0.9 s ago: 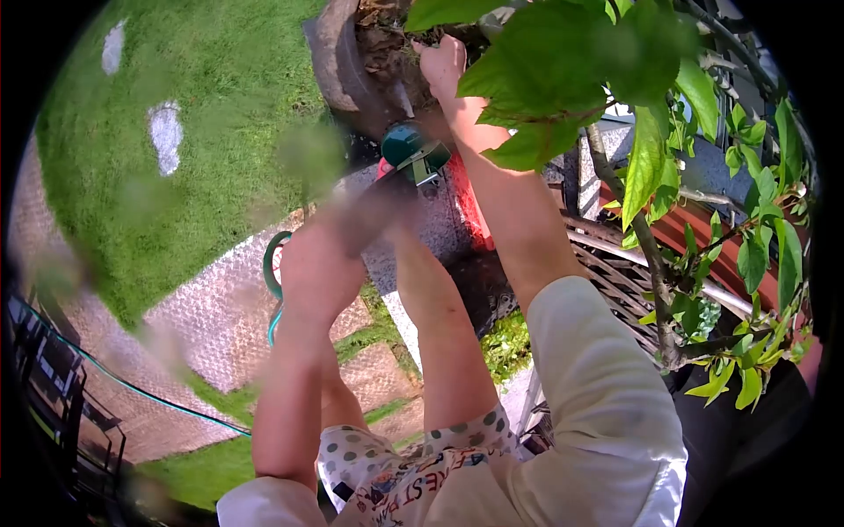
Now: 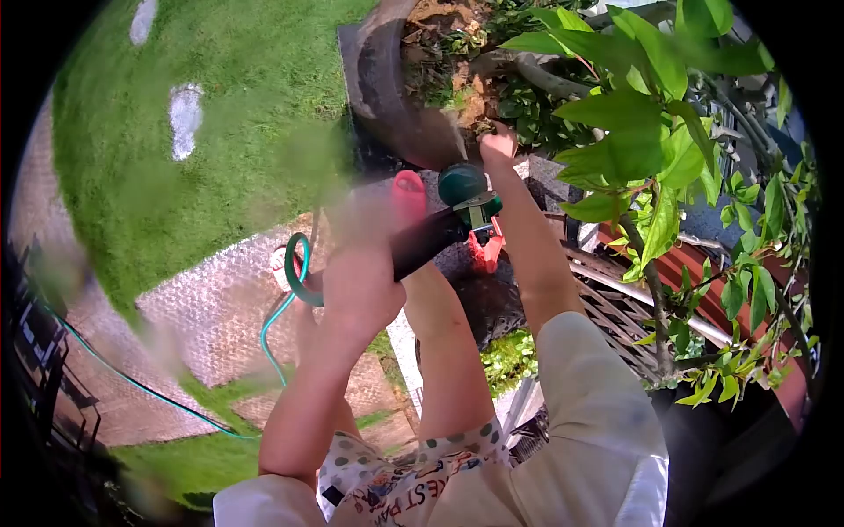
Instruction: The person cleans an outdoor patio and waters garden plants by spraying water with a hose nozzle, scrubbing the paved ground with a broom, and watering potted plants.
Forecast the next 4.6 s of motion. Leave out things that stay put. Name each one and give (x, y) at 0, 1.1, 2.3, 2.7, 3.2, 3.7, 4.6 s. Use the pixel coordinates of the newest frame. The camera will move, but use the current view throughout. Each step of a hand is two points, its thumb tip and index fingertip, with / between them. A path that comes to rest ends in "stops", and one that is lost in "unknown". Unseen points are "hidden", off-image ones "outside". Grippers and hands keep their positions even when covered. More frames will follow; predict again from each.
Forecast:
green and black garden hose spray nozzle: (442, 224) (423, 231) (451, 279) (456, 315) (447, 322) (397, 372) (149, 521)
left hand: (378, 276)/(382, 246) (372, 288)/(362, 255) (392, 339)/(387, 296) (390, 377)/(391, 331) (393, 367)/(389, 331) (362, 411)/(356, 386) outside/(180, 526)
right hand: (490, 132)/(493, 122) (434, 71)/(429, 68) (484, 115)/(484, 116) (479, 131)/(483, 133) (458, 153)/(460, 153) (419, 237)/(415, 242) (124, 343)/(126, 363)

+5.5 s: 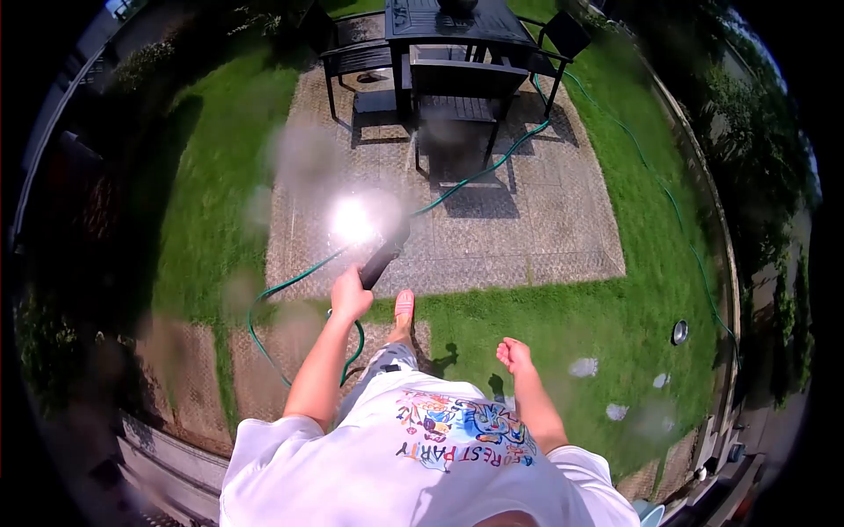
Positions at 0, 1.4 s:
green and black garden hose spray nozzle: (381, 258) (363, 75)
left hand: (362, 288)/(362, 269) (363, 102)/(351, 99)
right hand: (508, 336)/(504, 335) (348, 86)/(355, 90)

